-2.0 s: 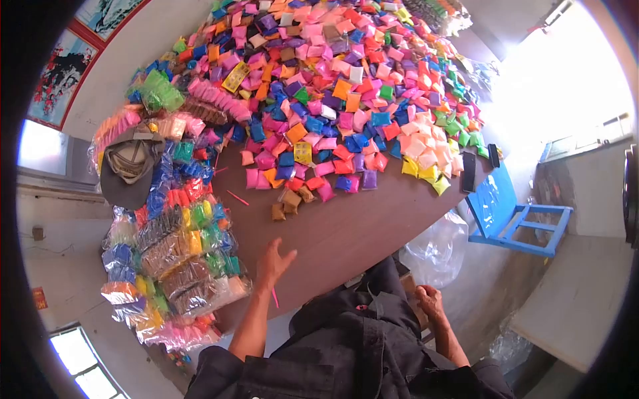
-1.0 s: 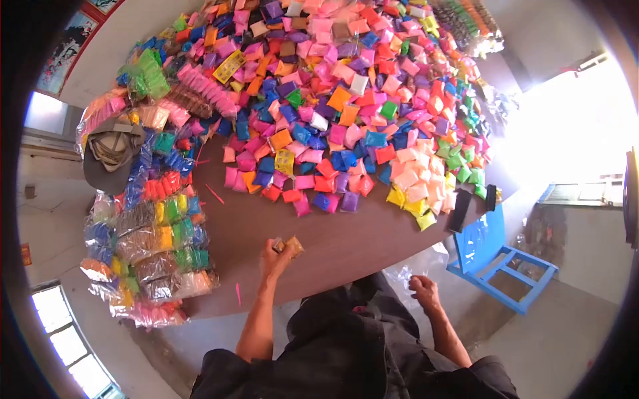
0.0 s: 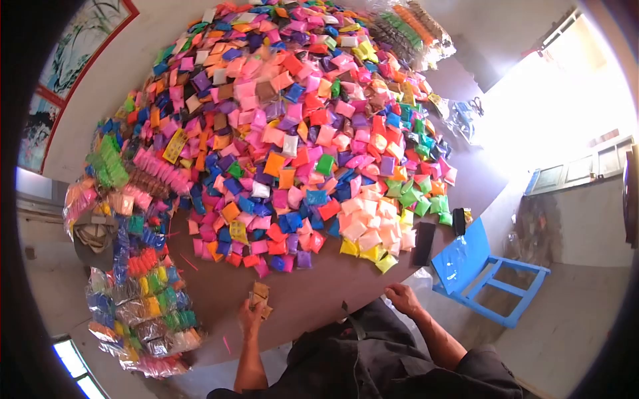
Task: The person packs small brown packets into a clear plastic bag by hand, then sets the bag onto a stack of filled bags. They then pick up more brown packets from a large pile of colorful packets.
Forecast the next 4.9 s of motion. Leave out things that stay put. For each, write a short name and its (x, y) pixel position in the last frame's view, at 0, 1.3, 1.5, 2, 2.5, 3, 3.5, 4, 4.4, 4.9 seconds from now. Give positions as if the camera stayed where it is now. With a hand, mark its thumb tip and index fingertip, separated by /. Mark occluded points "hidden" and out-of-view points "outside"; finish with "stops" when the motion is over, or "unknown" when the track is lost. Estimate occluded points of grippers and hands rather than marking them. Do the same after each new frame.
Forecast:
clear plastic bag: (268, 78) (268, 78) (268, 78) (268, 78) (268, 78) (259, 83) (304, 71) (369, 97) (385, 44) (384, 56)
left hand: (263, 304)/(252, 301) (303, 321)/(297, 322) (303, 310)/(297, 310) (305, 312)/(299, 314) (306, 304)/(299, 304) (305, 306)/(299, 306) (283, 271)/(278, 270) (281, 205)/(274, 200) (280, 196)/(274, 190) (245, 109)/(240, 99)
right hand: (387, 290)/(386, 290) (351, 130)/(355, 126) (359, 132)/(361, 126) (364, 138)/(368, 135) (350, 124)/(352, 120) (269, 101)/(272, 102) (342, 86)/(338, 87) (400, 98)/(391, 98) (418, 38)/(410, 36) (390, 113)/(386, 119)

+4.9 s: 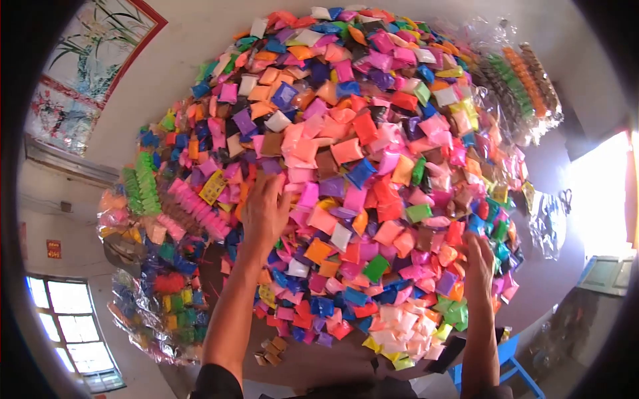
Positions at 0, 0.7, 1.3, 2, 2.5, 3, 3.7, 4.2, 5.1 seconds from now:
small brown packet: (270, 167) (279, 223) (350, 291) (321, 302) (306, 349) (292, 369) (262, 356) stops
small brown packet: hidden hidden (263, 182) (299, 284) (309, 343) (294, 365) (257, 348) stops
left hand: (286, 193)/(281, 177) (265, 223)/(276, 214) (267, 195)/(255, 182) (281, 295)/(290, 290) (300, 360)/(299, 349) (289, 373)/(292, 367) (258, 368)/(251, 362) (274, 385)/(272, 382) (287, 381)/(284, 379)
right hand: (473, 238)/(466, 235) (402, 287)/(396, 283) (362, 286)/(357, 288) (334, 301)/(327, 299) (310, 345)/(308, 343) (296, 372)/(300, 369) (350, 390)/(353, 387) outside (398, 398)/(397, 396)

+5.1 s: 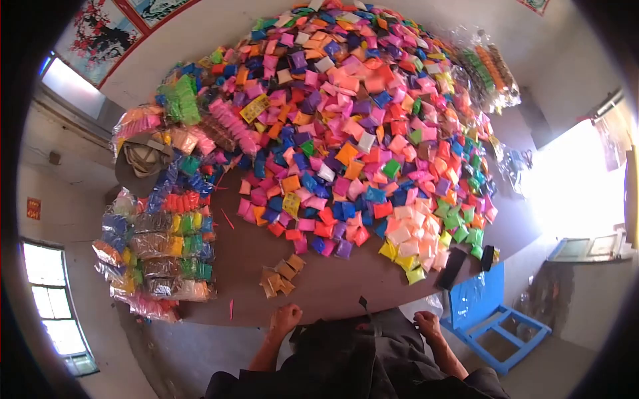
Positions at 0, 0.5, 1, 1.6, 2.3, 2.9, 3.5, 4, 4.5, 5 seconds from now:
small brown packet: hidden hidden hidden hidden hidden (370, 165) (378, 186) (381, 185) (359, 190) (335, 249)
small brown packet: hidden hidden hidden hidden hidden hidden (317, 117) (320, 126) (357, 187) (333, 245)
left hand: (301, 310)/(297, 310) (315, 306)/(311, 307) (312, 267)/(306, 269) (287, 87)/(280, 79) (279, 53)/(277, 45) (364, 160)/(369, 156) (322, 114)/(313, 114) (315, 123)/(317, 123) (344, 186)/(348, 176) (332, 253)/(327, 247)
right hand: (417, 314)/(414, 316) (425, 294)/(424, 297) (425, 267)/(423, 269) (422, 229)/(418, 230) (407, 222)/(402, 225) (371, 158)/(367, 159) (377, 175)/(371, 178) (381, 177)/(375, 180) (357, 195)/(355, 183) (339, 257)/(329, 233)

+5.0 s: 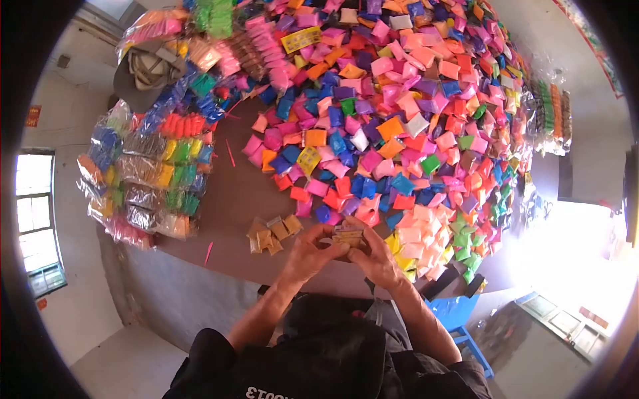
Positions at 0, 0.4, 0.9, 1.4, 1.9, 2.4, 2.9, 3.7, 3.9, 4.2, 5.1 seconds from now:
small brown packet: (347, 238) (264, 236) (264, 216) (264, 216) (264, 216) (264, 216) hidden hidden hidden hidden hidden
small brown packet: (346, 233) (259, 232) (263, 209) (263, 209) (263, 209) (263, 209) hidden hidden hidden hidden hidden
left hand: (344, 246)/(340, 234) (259, 235)/(260, 231) (250, 218)/(246, 216) (245, 243)/(241, 239) (303, 258)/(299, 252) (432, 217)/(427, 209) (470, 181)/(467, 172) (499, 149)/(507, 149) (496, 153)/(505, 149) (505, 150)/(511, 148) (508, 162)/(510, 158)
right hand: (350, 253)/(348, 220) (324, 275)/(329, 257) (371, 311)/(373, 307) (382, 315)/(384, 307) (418, 292)/(417, 286) (427, 290)/(424, 286) (443, 274)/(438, 270) (446, 259)/(440, 257) (445, 258)/(439, 255) (449, 257)/(444, 254) (475, 241)/(463, 236)

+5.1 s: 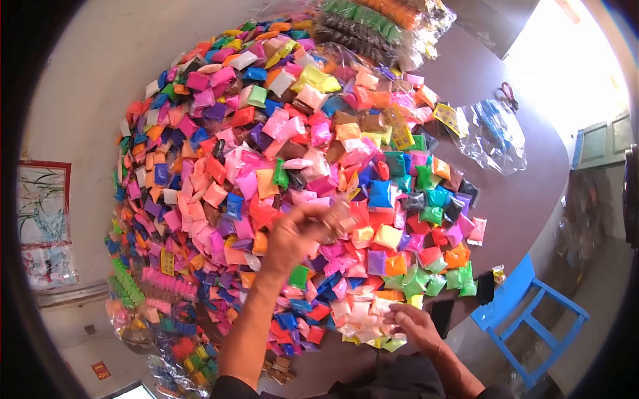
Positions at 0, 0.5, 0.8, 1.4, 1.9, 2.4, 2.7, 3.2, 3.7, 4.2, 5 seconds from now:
dark brown packet: (329, 221) (407, 278) (419, 269) (421, 242) (409, 197) (422, 207) (419, 211) (414, 215) stops
small brown packet: (334, 152) (334, 152) (337, 149) (305, 188) (291, 271) (274, 370) (274, 368) (274, 368) hidden hidden hidden
blue packet: hidden hidden hidden hidden hidden (300, 304) (300, 304) (300, 304) (300, 304) (294, 277) (281, 204)
left hand: (328, 227)/(331, 212) (346, 180)/(337, 172) (335, 156)/(328, 154) (292, 186)/(301, 185) (278, 268)/(286, 269) (269, 373)/(267, 369) (274, 373)/(270, 368) (273, 374)/(269, 372) (346, 314)/(345, 305) (352, 278)/(348, 260) (296, 220)/(288, 199)
right hand: (397, 314)/(390, 306) (413, 271)/(412, 262) (423, 266)/(423, 256) (428, 234)/(421, 227) (417, 210)/(419, 195) (432, 208)/(438, 192) (437, 215)/(442, 200) (386, 281)/(390, 266) (378, 273)/(394, 249) (359, 249)/(369, 227) (364, 242)/(362, 228)

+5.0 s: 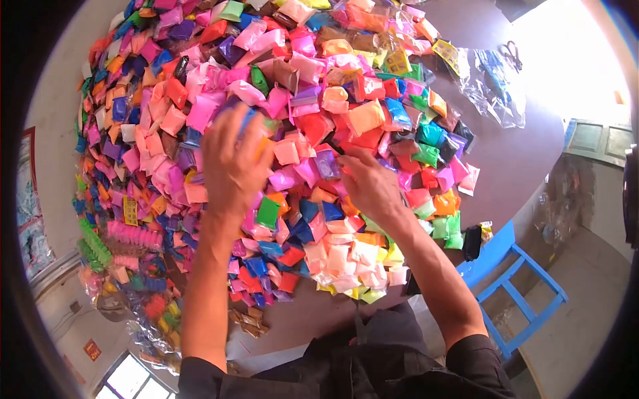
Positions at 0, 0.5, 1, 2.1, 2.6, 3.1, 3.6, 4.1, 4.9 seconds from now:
small brown packet: hidden (340, 183) (325, 218) (357, 264) (357, 269) (356, 271) (366, 271) stops
dark brown packet: hidden hidden hidden hidden hidden hidden hidden (199, 176) (267, 205)
green packet: (268, 212) (268, 212) (268, 212) (237, 205) (244, 163) stops
blue packet: (248, 120) (261, 143) stops
left hand: (265, 142)/(257, 113) (303, 237)/(293, 218) (322, 232)/(318, 222) (270, 230)/(266, 209) (223, 192)/(211, 169) (295, 233)/(290, 214) (264, 199)/(262, 194) (208, 181)/(205, 169) (270, 227)/(257, 217)
right hand: (347, 174)/(344, 157) (341, 189)/(348, 178) (332, 223)/(332, 226) (354, 253)/(349, 252) (355, 256)/(350, 257) (357, 255)/(350, 259) (366, 256)/(359, 260) stops

